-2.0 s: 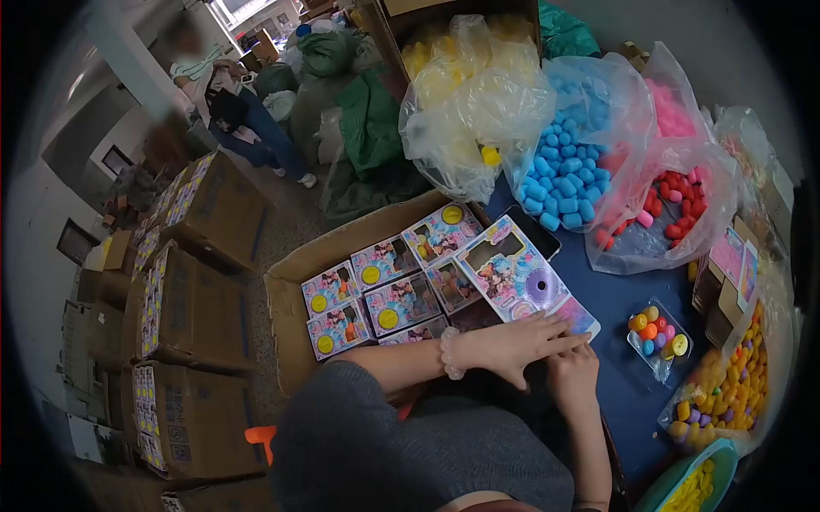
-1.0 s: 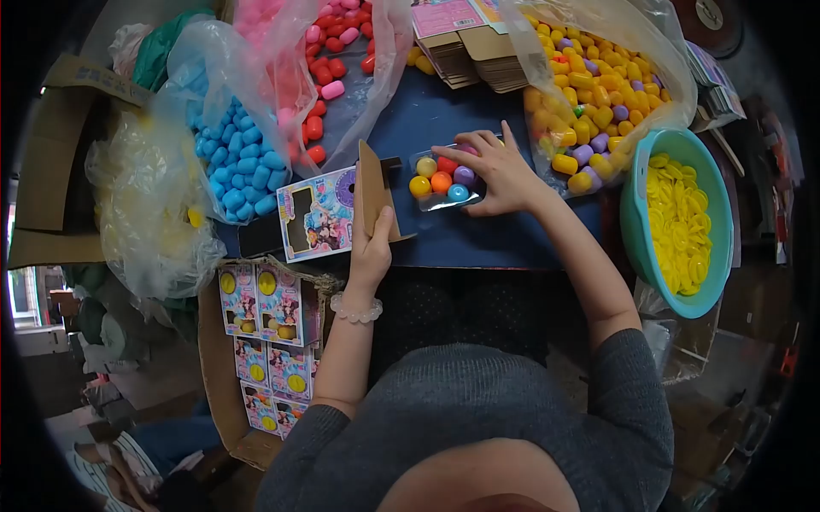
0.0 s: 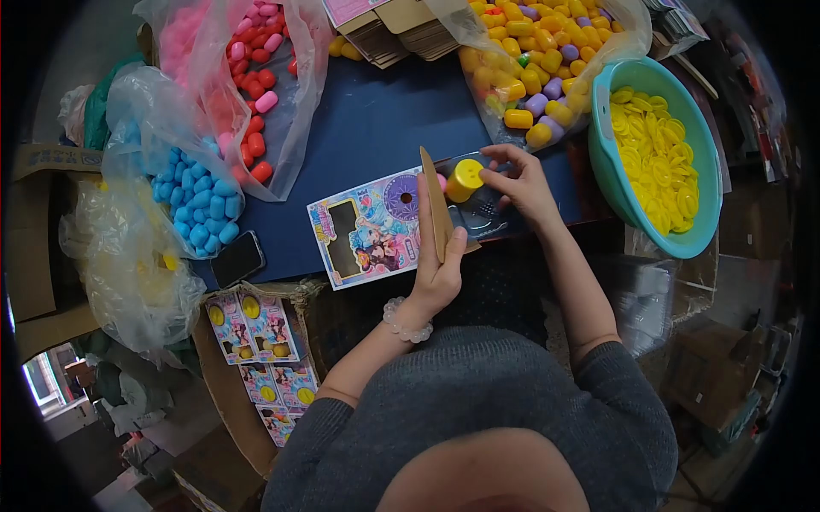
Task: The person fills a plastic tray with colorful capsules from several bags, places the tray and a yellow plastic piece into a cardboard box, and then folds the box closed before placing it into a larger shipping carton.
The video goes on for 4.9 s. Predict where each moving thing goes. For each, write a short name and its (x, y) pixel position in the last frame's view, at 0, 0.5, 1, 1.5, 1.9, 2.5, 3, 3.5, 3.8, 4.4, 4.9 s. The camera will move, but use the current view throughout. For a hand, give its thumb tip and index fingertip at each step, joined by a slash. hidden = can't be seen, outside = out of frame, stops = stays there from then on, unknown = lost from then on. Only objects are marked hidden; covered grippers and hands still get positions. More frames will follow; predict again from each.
printed toy box: (374, 228) (378, 225) (383, 222) (383, 223) (385, 226) (391, 219) (384, 222) (372, 201) (374, 194) (373, 220) (383, 234)
clear tray filled with capsules: (459, 201) (388, 225) hidden hidden hidden hidden hidden hidden hidden hidden hidden
yellow plastic disc: hidden hidden hidden hidden hidden (620, 117) (439, 178) (427, 178) (402, 140) (403, 193) (405, 211)
left hand: (460, 232)/(422, 179) (473, 244)/(434, 176) (409, 267)/(402, 201) (414, 265)/(402, 198) (416, 265)/(407, 201) (415, 261)/(402, 192) (401, 262)/(390, 202) (385, 239)/(375, 174) (381, 225)/(366, 161) (406, 252)/(376, 193) (399, 212)/(399, 179)
right hand: (481, 172)/(484, 152) (430, 194)/(432, 176) unknown

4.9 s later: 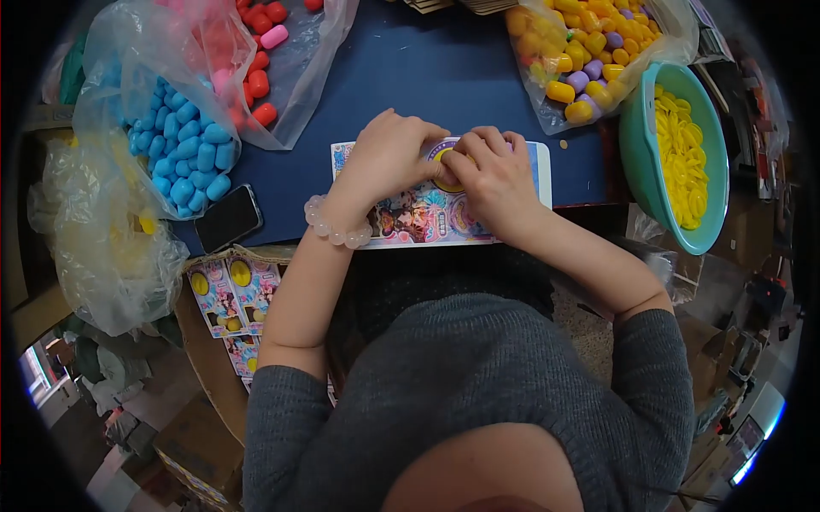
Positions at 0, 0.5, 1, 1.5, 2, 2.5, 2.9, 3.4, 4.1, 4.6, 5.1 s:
printed toy box: (416, 195) (417, 197) (418, 154) (438, 152) (451, 187) (298, 388) (319, 355) (315, 347) (298, 294) (283, 298) (283, 298)
yellow plastic disc: (447, 170) (453, 167) hidden hidden hidden (273, 364) (293, 328) (293, 322) (289, 270) stops
left hand: (439, 171)/(439, 134) (435, 243)/(444, 128) (382, 170)/(354, 114) (429, 228)/(384, 159) (434, 274)/(367, 200) (278, 400)/(290, 389) (307, 370)/(326, 355) (323, 363)/(328, 348) (312, 316)/(329, 325) (471, 320)/(470, 311) (629, 292)/(641, 287)
right hand: (456, 173)/(455, 161) (485, 141)/(475, 134) (467, 102)/(442, 64) (485, 159)/(454, 100) (500, 169)/(447, 152) (297, 318)/(282, 310) (312, 275)/(282, 281) (323, 339)/(300, 284) (323, 325)/(322, 319) (637, 290)/(649, 293) (640, 297)/(639, 292)

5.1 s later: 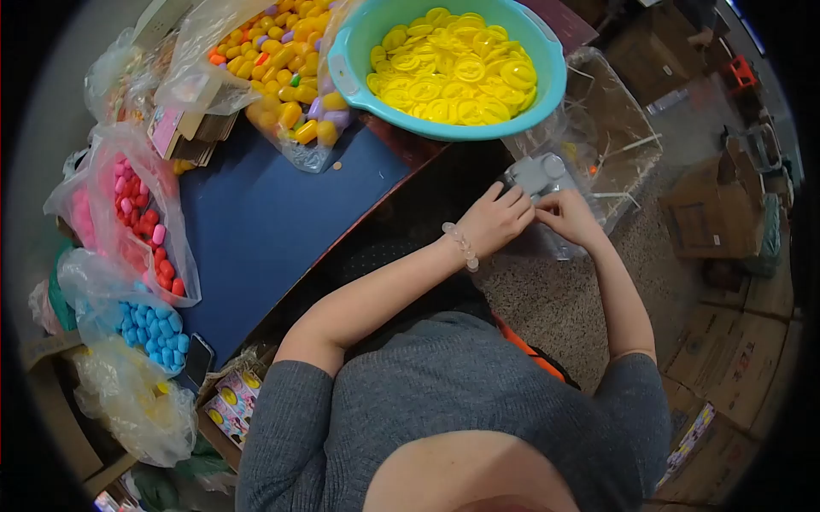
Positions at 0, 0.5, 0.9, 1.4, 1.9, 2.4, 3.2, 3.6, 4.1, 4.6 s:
clear plastic tray: (545, 195) (379, 215) (256, 237) (273, 253) (273, 253) (273, 253) (273, 253) (273, 253) (248, 241) (247, 226)
pale yellow capsule: hidden hidden hidden hidden hidden hidden (161, 349) (182, 311) (217, 257) (214, 234)
red capsule: hidden hidden hidden hidden hidden hidden hidden hidden (215, 245) (226, 223)
left hand: (514, 222)/(525, 207) (477, 230)/(485, 208) (136, 324)/(128, 321) (101, 315)/(97, 314) (110, 312)/(107, 312) (101, 298)/(97, 301) (159, 344)/(150, 341) unknown
right hand: (537, 215)/(537, 211) (716, 202)/(713, 183) (285, 262)/(287, 267) (272, 207)/(274, 215) (148, 355)/(144, 353) (189, 259)/(194, 257) (136, 194)/(138, 191) unknown

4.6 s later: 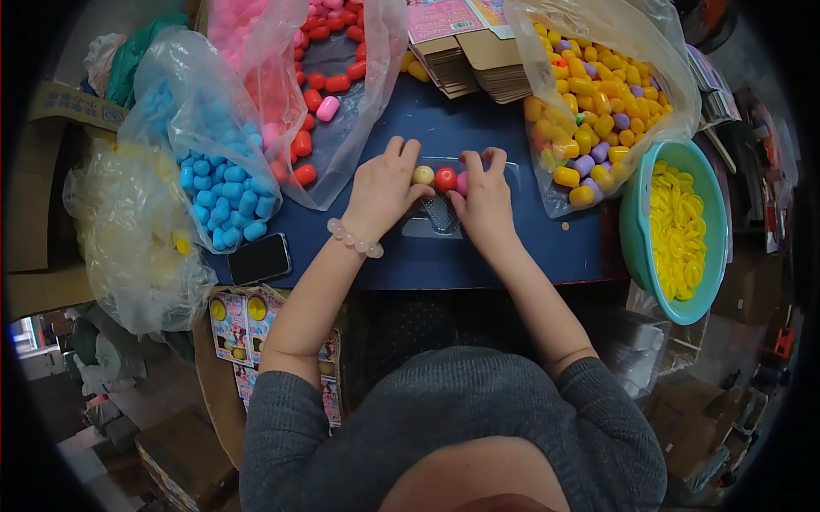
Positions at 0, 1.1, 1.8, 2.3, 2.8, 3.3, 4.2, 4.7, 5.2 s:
purple capsule: hidden hidden (528, 207) (466, 192) (400, 179) (428, 170) (484, 152) (388, 202) (415, 203)
orange capsule: hidden hidden hidden hidden hidden hidden hidden (516, 186) (439, 203)
plastic bag of yellow and purple capsules: (596, 109) (596, 109) (596, 109) (594, 95) (592, 85) (628, 99) (592, 118) (609, 110) (609, 110)
left hand: (425, 188)/(414, 156) (569, 183)/(569, 177) (532, 205)/(552, 186) unknown
right hand: (455, 193)/(464, 155) (619, 143)/(625, 135) (587, 51)/(580, 46) unknown

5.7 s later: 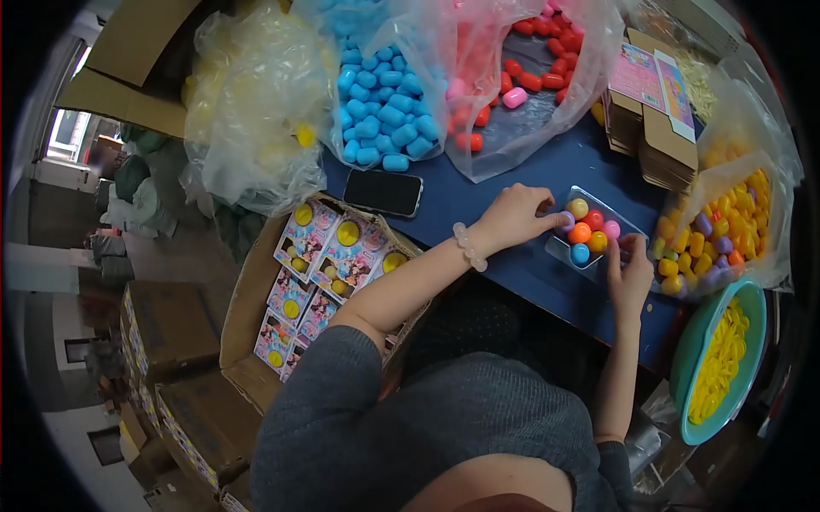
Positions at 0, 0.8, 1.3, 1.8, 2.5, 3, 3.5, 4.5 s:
yellow plastic cylinder: hidden (462, 248) (660, 278) (631, 245) stops
printed toy box: (653, 87) (653, 87) (653, 87) (638, 97) (664, 333) (609, 376) (619, 377) (611, 375)
left hand: (557, 215)/(543, 205) (451, 195)/(477, 216) (692, 200)/(670, 214) (639, 68)/(629, 58) (675, 377)/(678, 373) (635, 343)/(645, 334) (655, 350)/(657, 337) (638, 370)/(635, 357)
right hand: (614, 241)/(620, 243) (552, 315)/(567, 276) (647, 303)/(676, 268) (621, 260)/(643, 230) (647, 376)/(740, 323) (651, 374)/(646, 359) (662, 373)/(663, 357) (652, 377)/(649, 363)

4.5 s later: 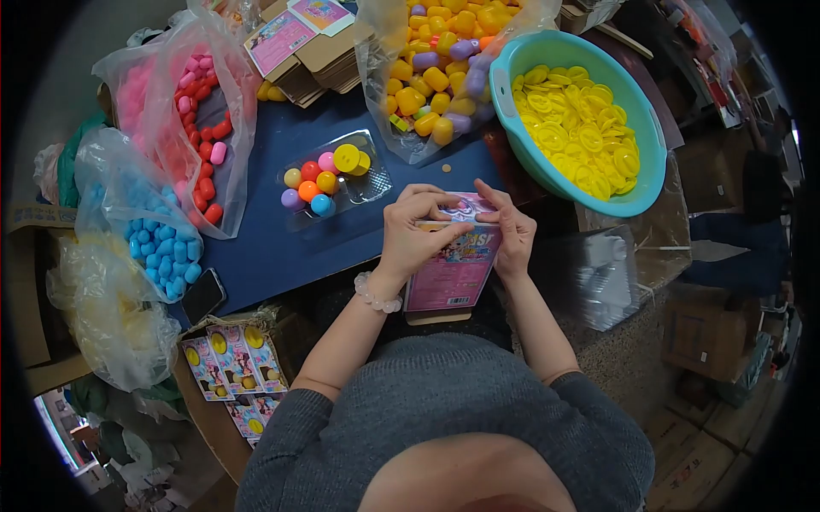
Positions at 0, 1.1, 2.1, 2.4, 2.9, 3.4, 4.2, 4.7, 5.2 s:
clear plastic tray: (336, 179) (336, 179) (348, 217) (356, 220) (367, 215) hidden hidden hidden hidden
pale yellow capsule: (293, 178) (293, 178) (312, 205) (299, 214) (277, 231) (255, 248) hidden hidden hidden
blue capsule: (322, 205) (322, 205) (345, 231) (353, 230) hidden hidden hidden hidden hidden
red capsule: (310, 170) (310, 170) (333, 198) (342, 199) hidden hidden hidden hidden hidden
pink capsule: (328, 163) (328, 163) (353, 191) (360, 196) (357, 198) hidden hidden hidden hidden
purple capsule: (292, 200) (292, 200) (309, 227) (297, 237) (276, 254) (255, 272) hidden hidden hidden
orange capsule: (309, 191) (309, 191) (328, 220) hidden hidden hidden hidden hidden hidden
golden yellow capsule: (328, 183) (328, 183) (351, 211) (355, 214) (358, 216) hidden hidden hidden hidden
yellow plastic cylinder: (351, 160) (351, 160) hidden hidden (381, 196) hidden hidden hidden hidden
printed toy box: (452, 256) (218, 311) (251, 249) (284, 244) (287, 243) (289, 252) (301, 224) stops
left hand: (463, 228)/(444, 222) (244, 319)/(229, 296) (290, 244)/(277, 217) (350, 237)/(318, 195) (353, 233)/(318, 191) (375, 292)/(340, 209) (317, 278)/(316, 217) (322, 279)/(314, 218) (306, 275)/(302, 218)
right hand: (491, 216)/(476, 210) (272, 302)/(229, 285) (376, 239)/(328, 179) (375, 241)/(343, 179) (380, 185)/(389, 164) (367, 185)/(350, 194) (540, 106)/(541, 100) (560, 75)/(554, 65) (336, 202)/(318, 199)

